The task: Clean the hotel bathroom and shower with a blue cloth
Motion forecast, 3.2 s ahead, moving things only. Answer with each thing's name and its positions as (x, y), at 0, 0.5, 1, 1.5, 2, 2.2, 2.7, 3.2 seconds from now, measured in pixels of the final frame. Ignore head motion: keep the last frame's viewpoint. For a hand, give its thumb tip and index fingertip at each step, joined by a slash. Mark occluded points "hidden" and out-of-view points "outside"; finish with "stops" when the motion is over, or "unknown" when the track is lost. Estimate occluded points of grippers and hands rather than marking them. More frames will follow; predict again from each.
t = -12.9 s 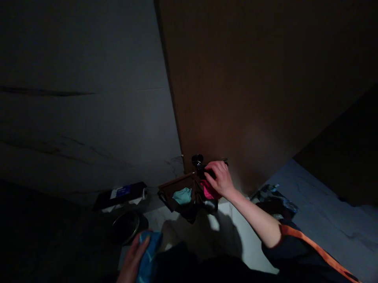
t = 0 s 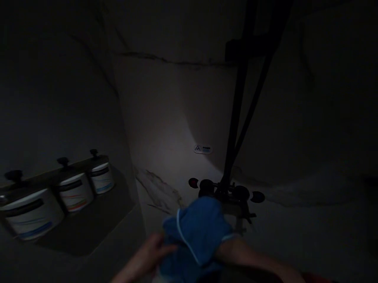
blue cloth: hidden (196, 151) (189, 186) (157, 175) (88, 195) (28, 235) outside (76, 238)

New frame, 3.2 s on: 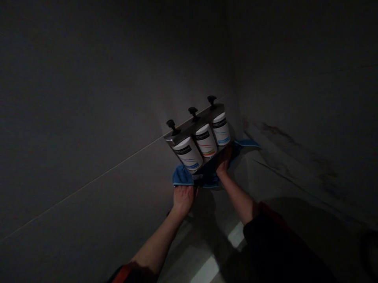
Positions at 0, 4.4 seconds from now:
blue cloth: (208, 171) (206, 222)
left hand: (197, 188)/(191, 176) (190, 247)/(190, 234)
right hand: (221, 157)/(224, 149) (212, 209)/(216, 209)

